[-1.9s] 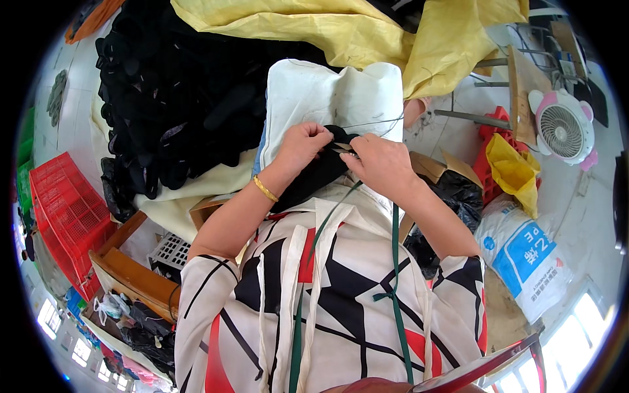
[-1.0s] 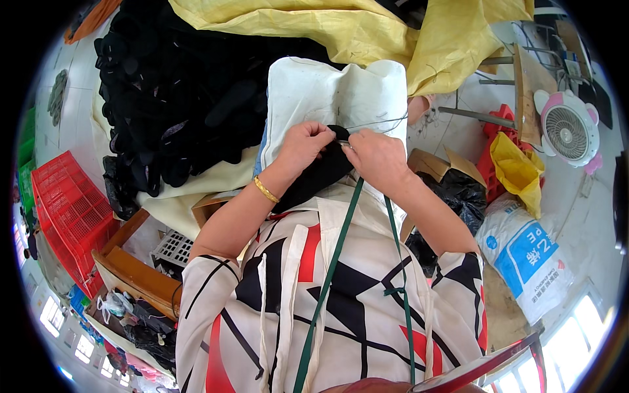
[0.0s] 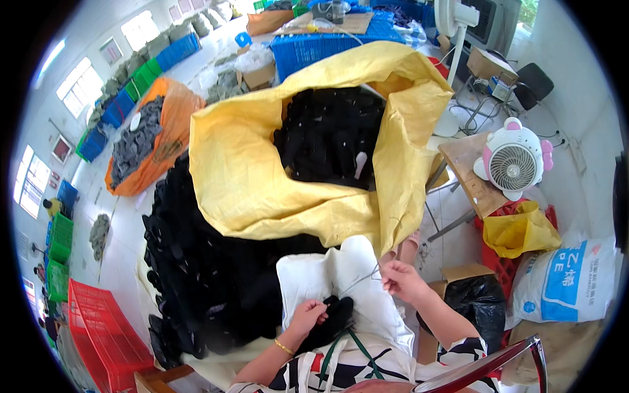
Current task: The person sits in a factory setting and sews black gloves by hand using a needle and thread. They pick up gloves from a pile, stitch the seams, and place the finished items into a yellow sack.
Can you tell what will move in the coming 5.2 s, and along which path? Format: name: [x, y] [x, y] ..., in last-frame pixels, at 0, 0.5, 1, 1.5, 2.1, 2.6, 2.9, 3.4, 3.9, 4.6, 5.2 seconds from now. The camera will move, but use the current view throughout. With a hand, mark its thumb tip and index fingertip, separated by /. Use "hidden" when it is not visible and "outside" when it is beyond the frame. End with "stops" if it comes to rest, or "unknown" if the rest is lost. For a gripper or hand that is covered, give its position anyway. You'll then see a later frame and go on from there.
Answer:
black cloth shoe: [328, 322] [330, 317] [335, 320] [325, 312] [304, 305] [306, 307] [309, 304] hidden hidden hidden hidden
small black bow: hidden hidden hidden hidden hidden hidden hidden [333, 302] [341, 308] [324, 299] [313, 307]
needle with black thread: [377, 270] [484, 244] [439, 212] hidden hidden [339, 273] [340, 274] [345, 187] [359, 262] [336, 282] hidden
left hand: [325, 305]/[325, 309] [324, 311]/[322, 317] [337, 302]/[338, 314] [327, 308]/[329, 310] [308, 304]/[310, 306] [316, 311]/[308, 315] [314, 301]/[307, 313] [302, 295]/[301, 288] [335, 299]/[337, 296] [316, 296]/[314, 298] [310, 308]/[314, 314]
right hand: [386, 270]/[387, 275] [483, 243]/[482, 248] [446, 216]/[444, 217] [385, 157]/[384, 151] [313, 291]/[320, 283] [322, 288]/[326, 291] [323, 291]/[328, 295] [357, 176]/[348, 182] [365, 259]/[360, 265] [329, 295]/[330, 295] [315, 306]/[316, 304]

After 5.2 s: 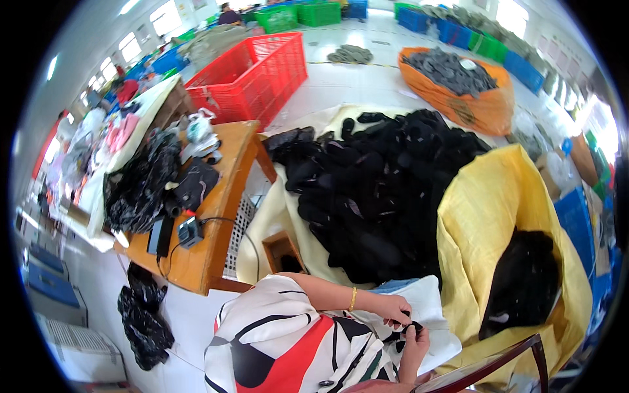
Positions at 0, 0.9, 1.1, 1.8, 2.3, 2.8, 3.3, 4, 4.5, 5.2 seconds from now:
small black bow: [410, 325] [400, 314] [410, 315] [405, 320] [412, 320] [411, 327] [390, 342] [398, 335] [398, 333] [393, 338]
left hand: [410, 323]/[401, 326] [398, 316]/[394, 310] [404, 319]/[402, 312] [401, 323]/[405, 315] [408, 319]/[406, 313] [406, 326]/[406, 322] [390, 339]/[396, 335] [389, 342]/[390, 339] [388, 340]/[388, 337] [384, 344]/[384, 340]
right hand: [411, 327]/[411, 326] [435, 339]/[430, 341] [427, 338]/[423, 340] [422, 338]/[416, 340] [427, 351]/[421, 352] [433, 355]/[423, 354] [384, 342]/[392, 332] [398, 334]/[408, 332] [404, 335]/[406, 337] [403, 337]/[398, 342]

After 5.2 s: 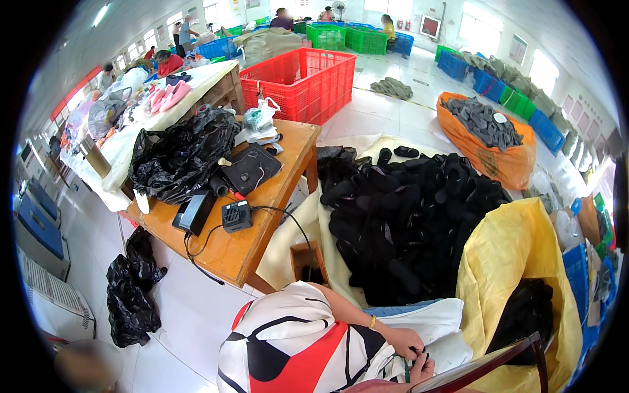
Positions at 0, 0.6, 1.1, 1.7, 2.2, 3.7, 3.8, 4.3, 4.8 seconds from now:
small black bow: [420, 354] [419, 358] [414, 363] [413, 364] [408, 367] [407, 360] [407, 358] [403, 344] [415, 331]
needle with black thread: hidden [432, 362] [418, 364] [415, 364] [411, 365] hidden hidden hidden outside
left hand: [413, 358]/[412, 355] [413, 358]/[416, 356] [411, 358]/[423, 359] [411, 361]/[421, 360] [407, 367]/[417, 363] [399, 362]/[402, 358] [400, 364]/[403, 359] [398, 338]/[402, 337] [413, 332]/[415, 329]
right hand: [426, 355]/[420, 360] [431, 369]/[431, 367] [417, 374]/[418, 370] [414, 375]/[415, 368] [410, 371]/[407, 370] [409, 364]/[413, 362] [408, 362]/[411, 363] [460, 384]/[451, 389] outside

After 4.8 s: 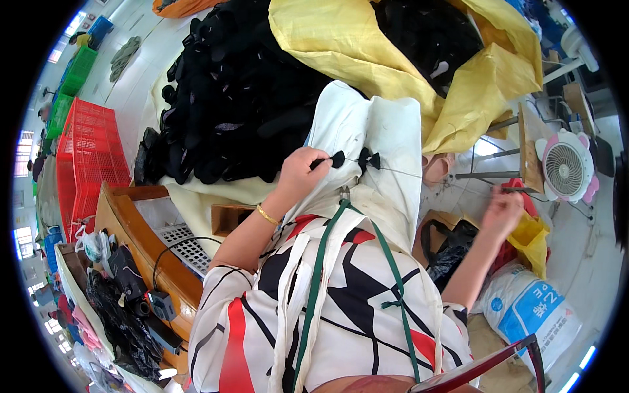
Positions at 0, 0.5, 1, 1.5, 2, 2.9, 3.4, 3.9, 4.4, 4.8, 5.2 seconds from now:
black cloth shoe: hidden hidden [287, 155] [296, 150] [318, 156] [358, 156] stops
small black bow: [329, 161] [382, 174] [408, 139] [404, 137] [402, 148] [361, 176] [354, 173] stops
needle with black thread: [493, 186] [452, 169] [405, 153] [403, 159] [401, 166] [370, 173] [378, 163] [371, 164] stops
left hand: [330, 165]/[327, 161] [365, 172]/[367, 169] [281, 156]/[278, 155] [296, 150]/[289, 153] [309, 155]/[304, 154] [368, 157]/[365, 159] [362, 160]/[361, 164] stops
right hand: [510, 196]/[509, 199] [395, 172]/[395, 168] [418, 139]/[417, 139] [414, 138]/[412, 138] [413, 153]/[411, 158] [367, 179]/[370, 175] [382, 171]/[378, 173] [377, 172]/[374, 171] [374, 172]/[372, 174] [375, 173]/[373, 171] [375, 172]/[375, 169]

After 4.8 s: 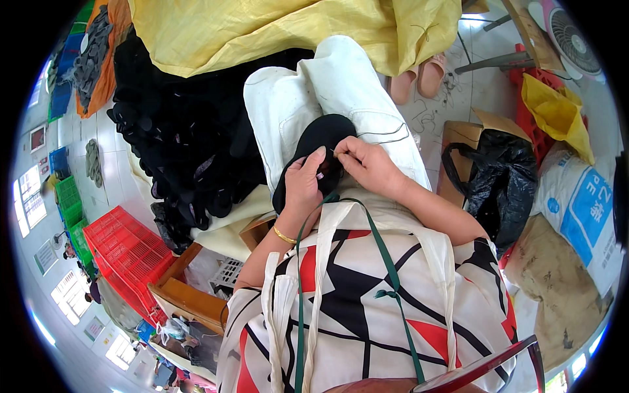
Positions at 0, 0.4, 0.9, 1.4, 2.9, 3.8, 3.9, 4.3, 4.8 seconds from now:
black cloth shoe: [314, 152] [313, 153] [313, 156] [314, 145] [317, 156] [333, 138] [335, 139] [335, 155] [338, 149]
small black bow: [320, 174] [320, 174] [319, 170] hidden hidden hidden hidden hidden [336, 164]
needle with black thread: [333, 152] [333, 150] [341, 157] hidden hidden hidden hidden hidden [540, 151]
left hand: [320, 150]/[324, 154] [321, 149]/[324, 153] [319, 143]/[323, 148] [318, 125]/[322, 126] [348, 146]/[342, 147] [366, 161]/[351, 145] [361, 163]/[343, 147] [356, 183]/[342, 175] [348, 174]/[340, 166]
right hand: [343, 157]/[341, 155] [343, 155]/[342, 150] [342, 162]/[353, 160] [339, 188]/[356, 179] [324, 100]/[326, 101] [511, 68]/[511, 66] [527, 82]/[526, 81] [558, 122]/[556, 126] [562, 142]/[558, 145]

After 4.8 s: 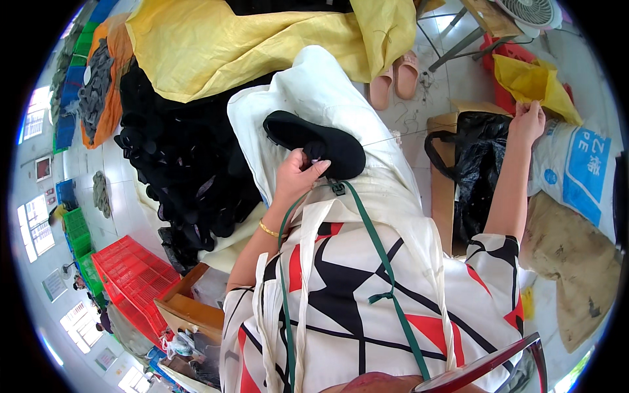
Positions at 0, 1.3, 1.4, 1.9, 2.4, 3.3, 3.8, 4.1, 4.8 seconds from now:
black cloth shoe: [314, 143] [310, 137] [310, 137] [308, 136] [307, 137] [304, 138] [304, 139] [307, 145] [297, 148]
small black bow: [314, 157] [319, 158] [319, 158] [323, 161] [334, 161] [337, 163] [338, 159] [335, 153] hidden
needle with black thread: [515, 114] [323, 157] [323, 157] [326, 160] [338, 161] [342, 164] [343, 167] hidden hidden
left hand: [326, 164]/[319, 159] [312, 160]/[318, 157] [312, 160]/[318, 157] [315, 160]/[318, 156] [329, 165]/[328, 162] [334, 167]/[331, 167] [337, 166]/[334, 166] [332, 165]/[331, 162] [312, 159]/[311, 155]
right hand: [534, 98]/[530, 102] [337, 163]/[329, 158] [337, 163]/[329, 158] [339, 164]/[332, 159] [340, 164]/[342, 166] [342, 166]/[341, 167] [335, 152]/[329, 150] [344, 148]/[332, 147] [312, 137]/[312, 136]

